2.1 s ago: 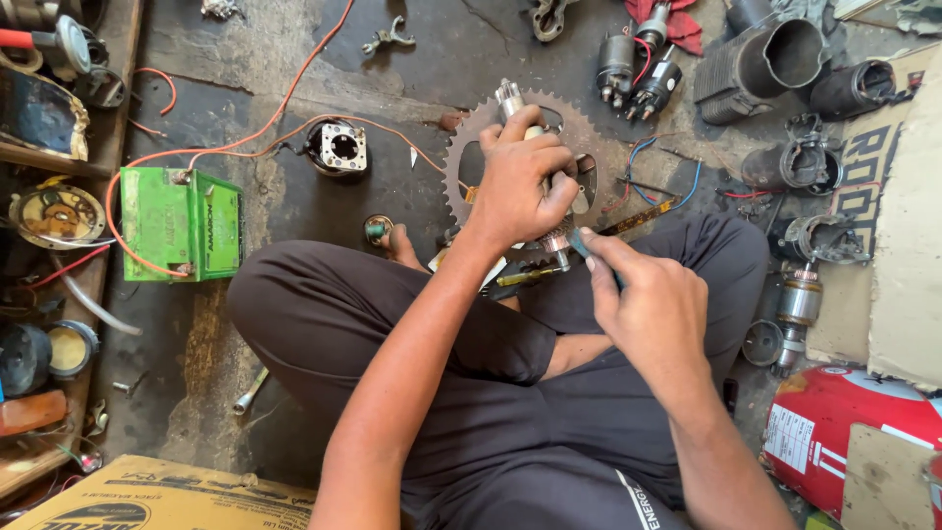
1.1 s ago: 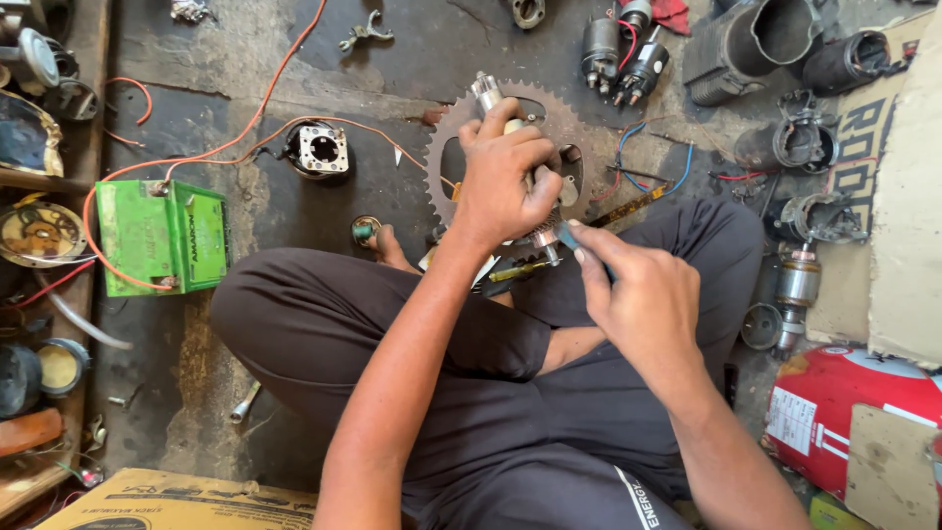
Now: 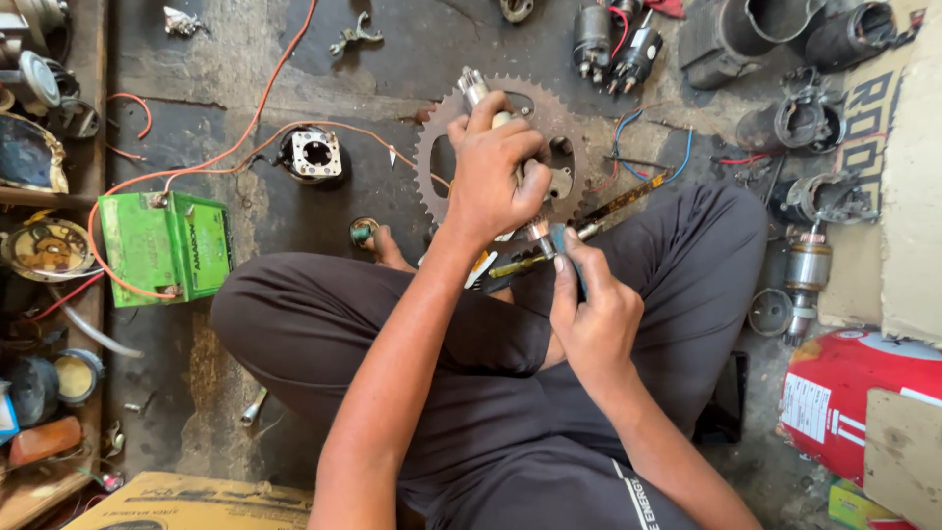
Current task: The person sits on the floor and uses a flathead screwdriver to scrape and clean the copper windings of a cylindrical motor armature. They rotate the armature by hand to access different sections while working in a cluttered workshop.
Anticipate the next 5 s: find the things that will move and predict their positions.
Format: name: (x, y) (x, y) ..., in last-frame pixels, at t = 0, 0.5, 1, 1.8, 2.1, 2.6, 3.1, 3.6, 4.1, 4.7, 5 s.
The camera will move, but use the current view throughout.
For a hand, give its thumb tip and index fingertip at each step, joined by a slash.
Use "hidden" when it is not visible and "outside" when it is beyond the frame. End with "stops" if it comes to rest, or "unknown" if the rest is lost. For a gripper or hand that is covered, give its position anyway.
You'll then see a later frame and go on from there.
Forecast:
flat blue scraping blade: (573, 266) (570, 265) (600, 327) (587, 278) (579, 279) (573, 308) (584, 273) (582, 275) (567, 273) (565, 278) (591, 281)
right hand: (563, 259)/(570, 237) (562, 256)/(570, 233) (592, 323)/(594, 289) (574, 279)/(582, 239) (569, 280)/(570, 245) (570, 301)/(564, 270) (570, 271)/(577, 233) (568, 273)/(575, 240) (560, 273)/(560, 248) (559, 278)/(558, 244) (591, 292)/(591, 254)

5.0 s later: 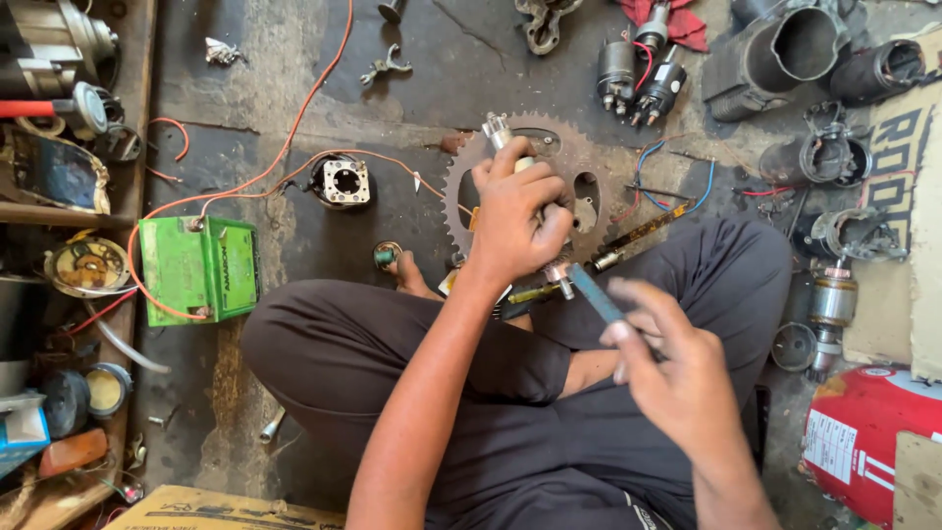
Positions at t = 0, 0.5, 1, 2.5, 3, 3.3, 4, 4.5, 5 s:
flat blue scraping blade: (614, 317) (735, 323) (638, 306) (624, 318) (624, 308) (613, 310) (625, 292) (621, 302) (630, 324)
right hand: (613, 327)/(614, 289) (735, 359)/(767, 315) (641, 313)/(643, 290) (588, 280)/(587, 278) (584, 277)/(586, 275) (580, 274)/(581, 272) (589, 266)/(591, 266) (584, 273)/(587, 272) (596, 308)/(597, 298)

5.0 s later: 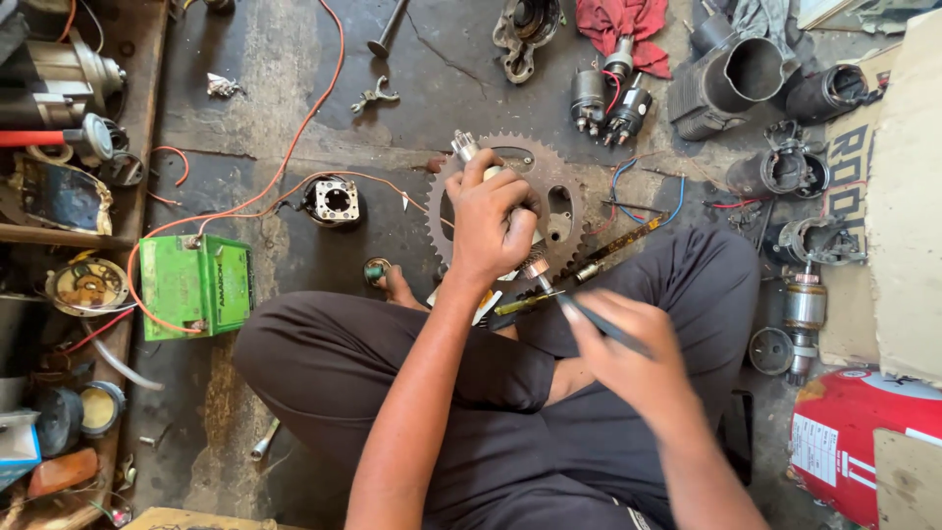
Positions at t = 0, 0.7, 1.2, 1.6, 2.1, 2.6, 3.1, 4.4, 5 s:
metal motor armature: (506, 212) (513, 219) (519, 207) (534, 215) (561, 212) (486, 230) (504, 230) (516, 228) (523, 228)
flat blue scraping blade: (606, 325) (580, 305) (569, 287) (574, 304) (607, 366) (564, 381) (657, 347) (567, 349) (608, 347)
left hand: (529, 214)/(528, 207) (528, 227)/(539, 206) (556, 215)/(502, 243) (546, 214)/(522, 235) (572, 197)/(600, 183) (498, 227)/(517, 215) (519, 211)/(526, 209) (541, 209)/(528, 206) (552, 213)/(535, 209)
right hand: (573, 311)/(575, 302) (561, 305)/(548, 318) (547, 278)/(543, 299) (548, 290)/(550, 290) (574, 340)/(593, 333) (528, 363)/(544, 359) (643, 351)/(652, 322) (555, 335)/(562, 318) (588, 337)/(593, 314)

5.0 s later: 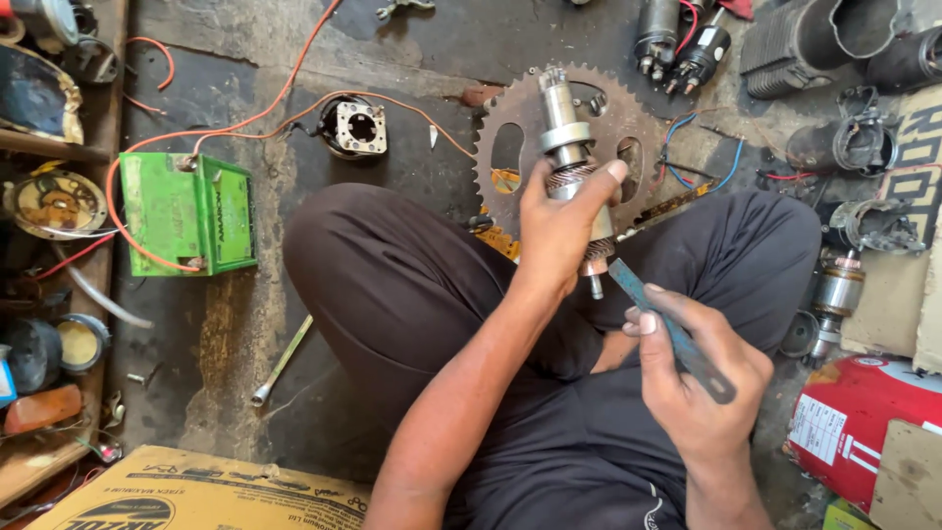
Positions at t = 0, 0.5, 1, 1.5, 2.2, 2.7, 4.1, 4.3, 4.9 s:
flat blue scraping blade: (671, 330) (646, 322) (633, 322) (678, 311) (669, 311) (667, 309) (674, 282) (770, 307) (681, 313)
right hand: (649, 316)/(659, 292) (622, 308)/(632, 283) (614, 299)/(628, 280) (621, 269)/(627, 267) (617, 265)/(616, 262) (615, 264)/(614, 260) (615, 270)/(626, 268) (685, 282)/(688, 278) (654, 292)/(653, 261)

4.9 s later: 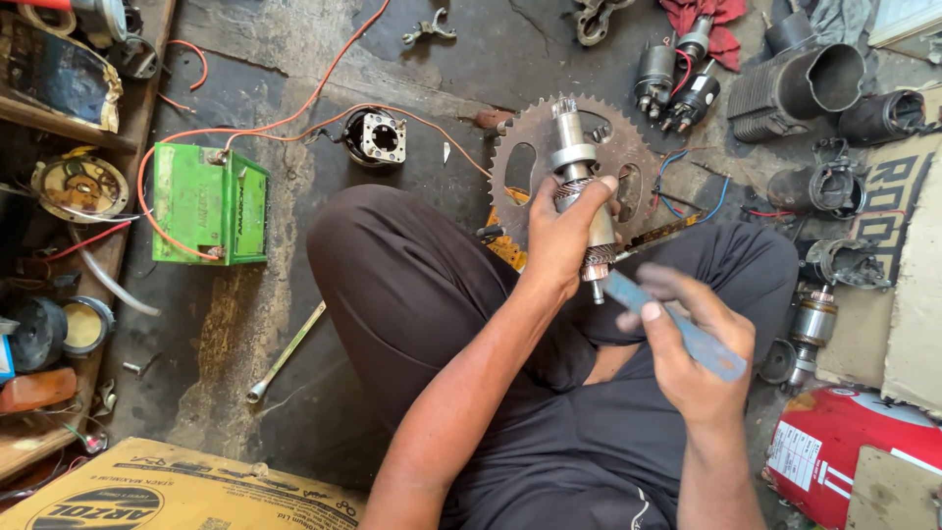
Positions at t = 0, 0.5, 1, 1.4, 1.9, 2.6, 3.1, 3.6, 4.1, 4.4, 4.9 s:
flat blue scraping blade: (674, 324) (671, 319) (667, 320) (658, 311) (637, 323) (647, 318) (635, 326) (640, 321) (629, 323) (688, 357) (664, 319)
left hand: (609, 181)/(592, 174) (610, 181)/(592, 175) (609, 180)/(591, 173) (608, 176)/(591, 170) (602, 174)/(586, 172) (600, 174)/(584, 171) (598, 175)/(581, 171) (595, 171)/(579, 167) (593, 169)/(577, 164) (588, 170)/(576, 163) (593, 175)/(582, 170)
right hand: (650, 304)/(649, 276) (648, 294)/(645, 276) (642, 296)/(639, 278) (640, 288)/(633, 270) (621, 294)/(623, 271) (626, 299)/(625, 275) (617, 301)/(622, 278) (621, 296)/(623, 278) (612, 289)/(620, 276) (650, 332)/(659, 307) (632, 296)/(633, 281)

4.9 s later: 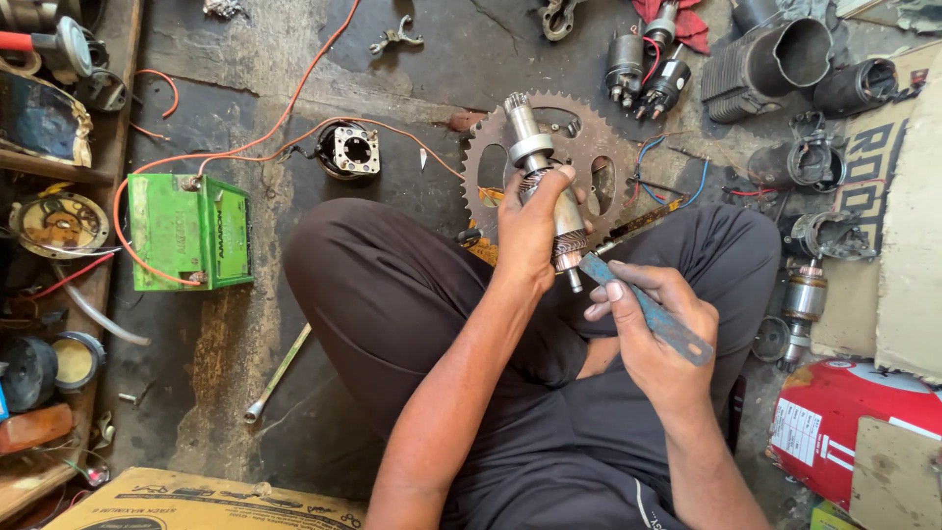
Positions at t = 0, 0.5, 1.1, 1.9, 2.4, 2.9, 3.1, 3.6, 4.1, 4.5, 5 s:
flat blue scraping blade: (646, 308) (636, 299) (617, 307) (630, 293) (618, 296) (612, 283) (611, 285) (605, 278) (604, 264) (605, 257) (579, 240)
left hand: (567, 170)/(557, 165) (566, 169)/(555, 162) (563, 165)/(550, 159) (559, 169)/(549, 164) (552, 168)/(545, 165) (555, 166)/(544, 162) (552, 164)/(544, 161) (551, 163)/(544, 162) (554, 158)/(547, 155) (561, 152)/(551, 148) (570, 138)/(559, 134)
right hand: (613, 288)/(614, 272) (606, 269)/(606, 260) (593, 273)/(601, 258) (602, 270)/(605, 261) (591, 269)/(591, 258) (588, 260)/(588, 249) (584, 257)/(584, 248) (582, 247)/(581, 235) (579, 237)/(577, 234) (579, 227)/(572, 226) (484, 192)/(478, 181)

